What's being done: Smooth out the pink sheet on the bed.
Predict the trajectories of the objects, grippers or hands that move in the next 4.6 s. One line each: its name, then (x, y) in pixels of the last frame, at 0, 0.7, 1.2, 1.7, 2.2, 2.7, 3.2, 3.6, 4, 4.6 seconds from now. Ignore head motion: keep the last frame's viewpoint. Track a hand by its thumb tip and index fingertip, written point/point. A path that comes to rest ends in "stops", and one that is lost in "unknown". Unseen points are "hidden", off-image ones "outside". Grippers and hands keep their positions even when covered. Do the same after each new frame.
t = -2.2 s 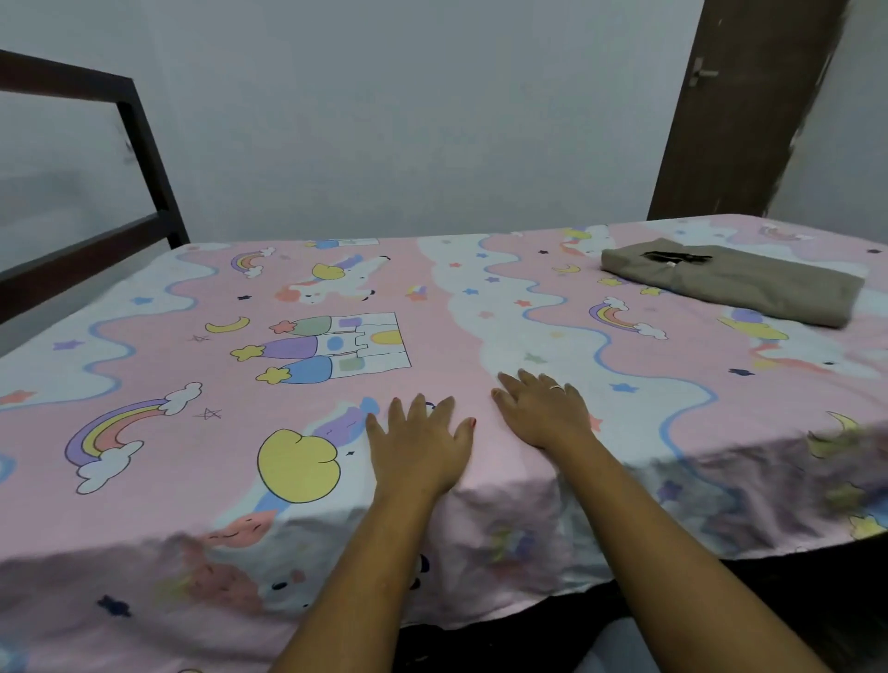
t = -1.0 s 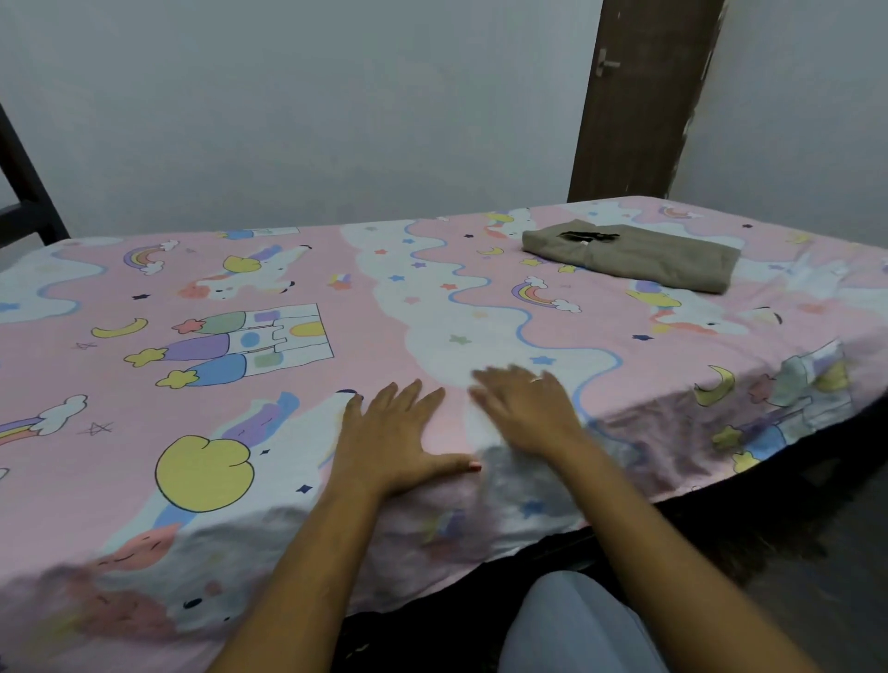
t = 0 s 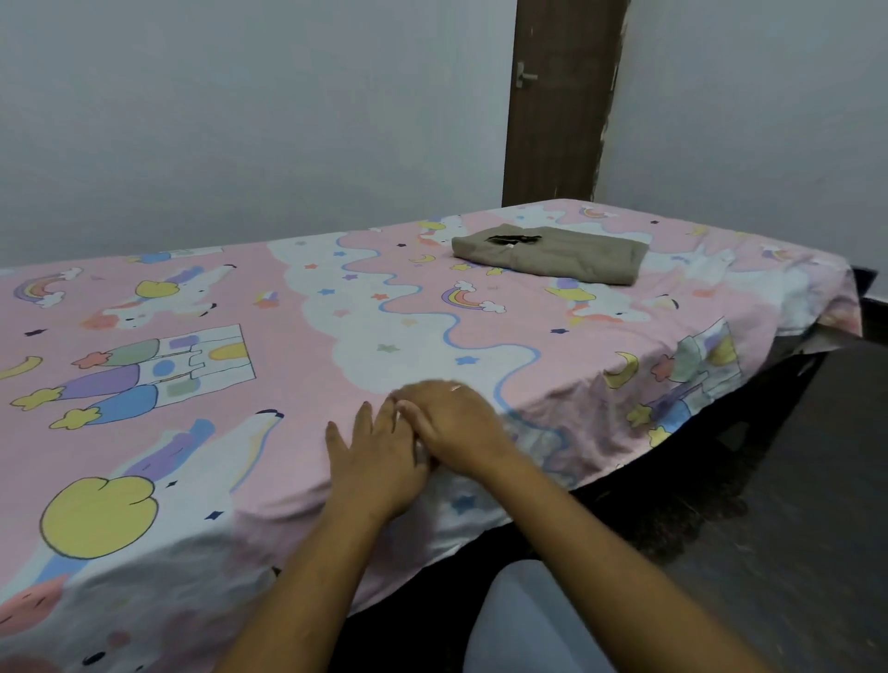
pink unicorn-print bed sheet: (409, 330) (423, 324) (416, 334) (416, 338) (415, 336) (412, 337) (368, 348) (335, 362) (292, 384) (267, 404)
left hand: (431, 441)/(408, 393) (475, 442)/(432, 382) (473, 457)/(447, 380) (444, 448)/(456, 407) (415, 458)/(450, 405) (408, 453)/(446, 408) (273, 484)/(265, 468) (216, 554)/(232, 494) outside/(184, 620) outside
right hand: (406, 397)/(395, 390) (495, 372)/(495, 359) (610, 357)/(609, 344) (474, 443)/(496, 432) (617, 434)/(628, 440) (523, 419)/(544, 405) (347, 432)/(345, 425) (257, 598)/(231, 586) (261, 599)/(206, 595) outside/(211, 663)

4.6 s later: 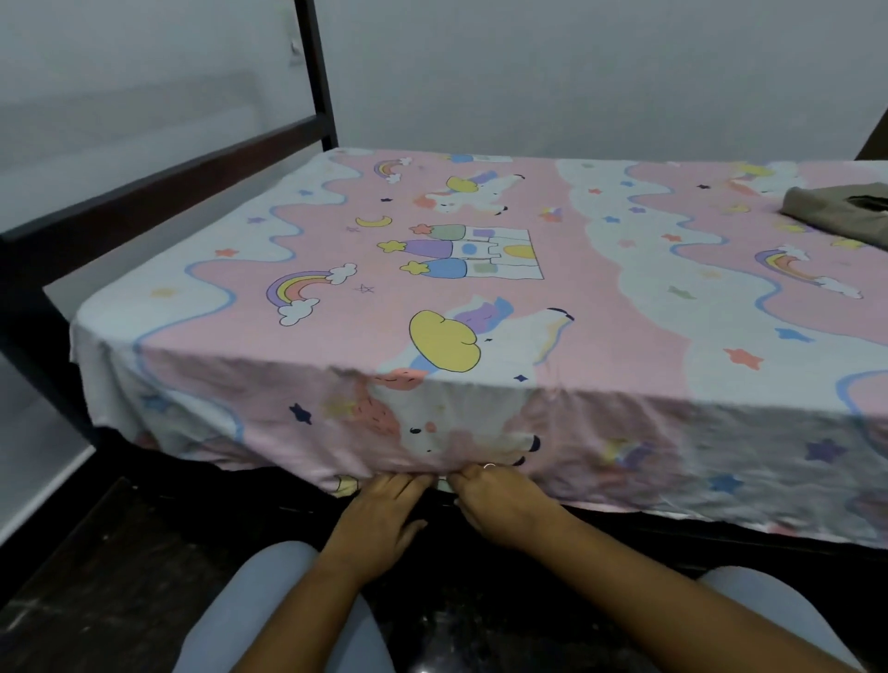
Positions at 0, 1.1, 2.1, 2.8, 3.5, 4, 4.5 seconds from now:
pink unicorn-print bed sheet: (555, 305) (475, 297) (445, 308) (451, 304) (465, 305) (506, 303) (552, 296)
left hand: (426, 527)/(436, 479) (291, 457)/(280, 458) (246, 445)/(210, 439) (255, 444)/(221, 438) (273, 448)/(222, 439) (358, 485)/(341, 467) (402, 439)/(412, 434)
right hand: (462, 494)/(459, 480) (317, 500)/(292, 457) (291, 542)/(305, 496) (296, 579)/(301, 487) (283, 569)/(302, 497) (387, 500)/(383, 491) (423, 385)/(410, 359)

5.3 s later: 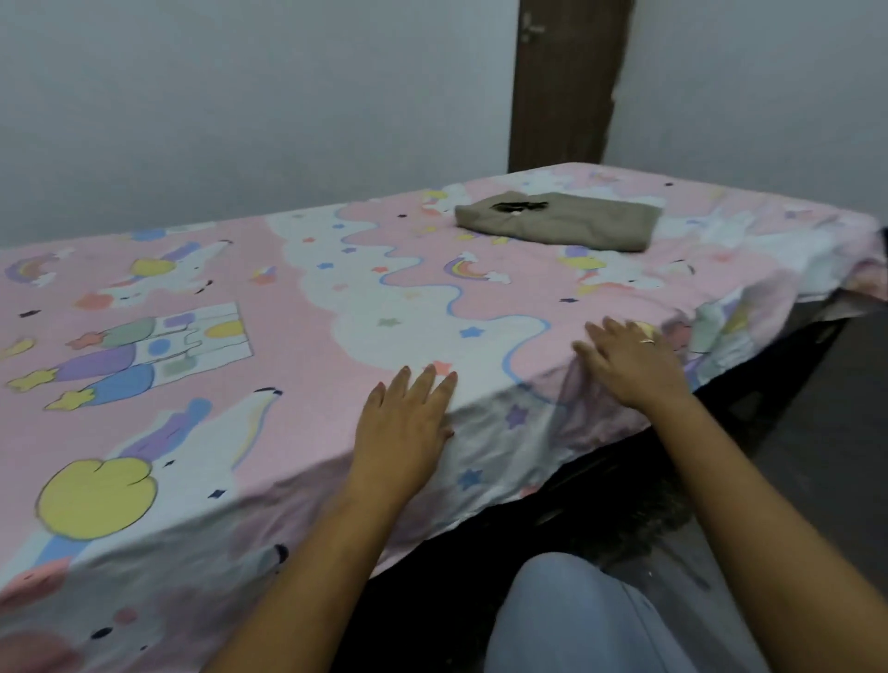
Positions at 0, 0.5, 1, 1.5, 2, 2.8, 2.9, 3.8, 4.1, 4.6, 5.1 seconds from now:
pink unicorn-print bed sheet: (413, 308) (424, 308) (417, 306) (426, 310) (417, 310) (399, 354) (399, 354) (399, 354) (399, 354) (399, 354) (702, 240)
left hand: (452, 421)/(450, 360) (511, 398)/(491, 335) (541, 385)/(528, 326) (536, 392)/(545, 322) (573, 301)/(573, 278) outside outside outside outside outside (798, 268)/(789, 287)
right hand: (575, 340)/(589, 322) (545, 336)/(527, 332) (648, 302)/(662, 288) (622, 306)/(614, 292) (648, 289)/(654, 277) outside outside outside outside outside (844, 288)/(797, 248)

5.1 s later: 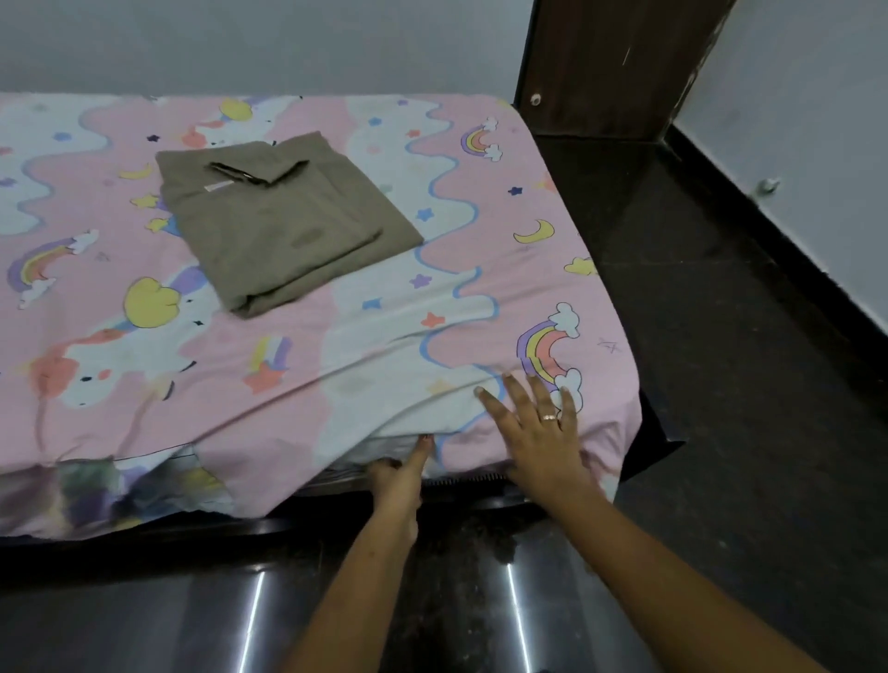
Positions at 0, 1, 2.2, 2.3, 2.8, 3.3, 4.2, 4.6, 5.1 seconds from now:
pink unicorn-print bed sheet: (264, 347) (265, 387) (243, 377) (246, 376) (266, 391) (284, 397) (275, 385) (288, 383) (296, 380)
left hand: (427, 433)/(414, 450) (526, 479)/(536, 500) (405, 498)/(404, 504) (405, 509)/(416, 513) (418, 454)/(416, 465) (532, 460)/(528, 425) (539, 497)/(556, 432) (550, 474)/(569, 417) (542, 465)/(583, 416)
right hand: (519, 480)/(488, 395) (596, 453)/(562, 435) (559, 482)/(551, 458) (545, 489)/(548, 459) (635, 423)/(667, 399) (642, 414)/(640, 404) (635, 430)/(636, 411) (604, 470)/(605, 458) (594, 487)/(589, 474)

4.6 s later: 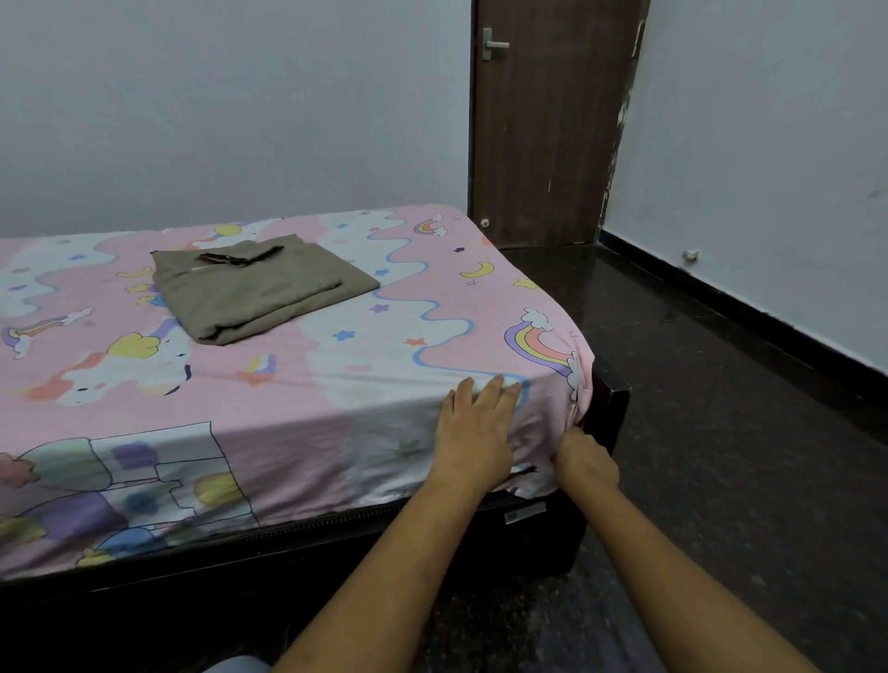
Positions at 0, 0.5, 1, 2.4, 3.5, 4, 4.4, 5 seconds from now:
pink unicorn-print bed sheet: (243, 375) (251, 372) (269, 374) (245, 383) (141, 389) (91, 384) (136, 373) (161, 377)
left hand: (504, 437)/(511, 375) (495, 431)/(523, 371) (481, 473)/(512, 411) (378, 479)/(383, 489) (378, 506)/(380, 526) (208, 419)/(193, 400) (330, 372)/(316, 354) (345, 367)/(319, 347)
right hand: (570, 451)/(572, 444) (567, 476)/(563, 471) (534, 516)/(542, 498) (525, 459)/(534, 489) (530, 488)/(529, 522) (249, 385)/(257, 360) (484, 327)/(493, 313) (408, 334)/(406, 323)

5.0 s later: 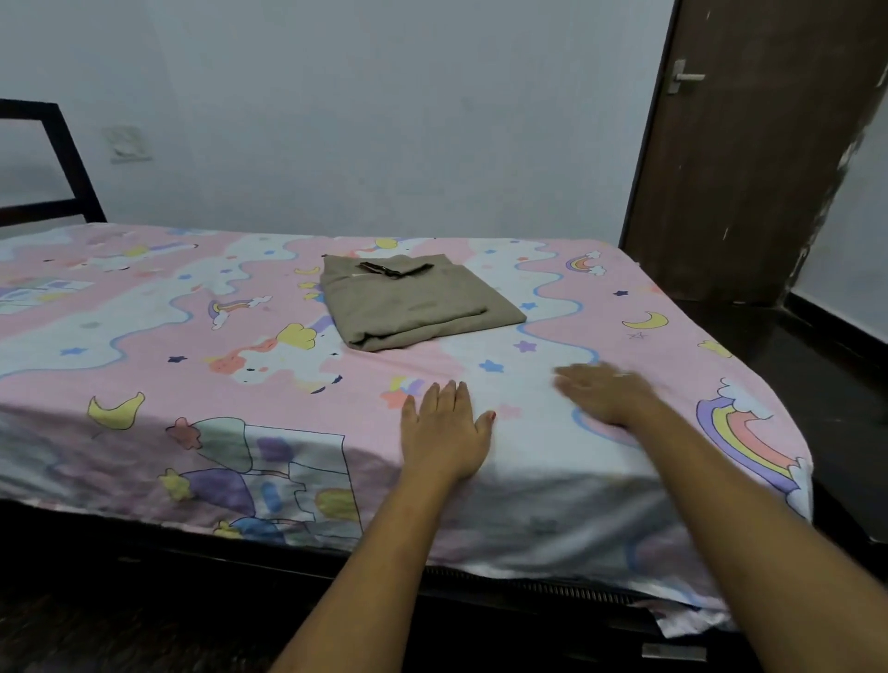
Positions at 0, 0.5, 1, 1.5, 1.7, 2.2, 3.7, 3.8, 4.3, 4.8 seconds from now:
pink unicorn-print bed sheet: (312, 375) (360, 379) (367, 381) (382, 383) (390, 384) (406, 388) (419, 396) (419, 398) stops
left hand: (485, 407)/(459, 377) (574, 423)/(562, 391) (623, 437)/(617, 403) (642, 450)/(622, 408) (669, 476)/(636, 415) (665, 488)/(643, 418) (651, 486)/(643, 424) (650, 485)/(643, 424) (651, 504)/(645, 424) (589, 625)/(579, 610)
right hand: (556, 382)/(554, 369) (740, 370)/(758, 383) (765, 385)/(781, 396) (768, 407)/(761, 401) (766, 433)/(755, 408) (753, 448)/(738, 418) (704, 665)/(725, 648) (652, 640)/outside (682, 605)/(700, 627) (669, 620)/(689, 639)

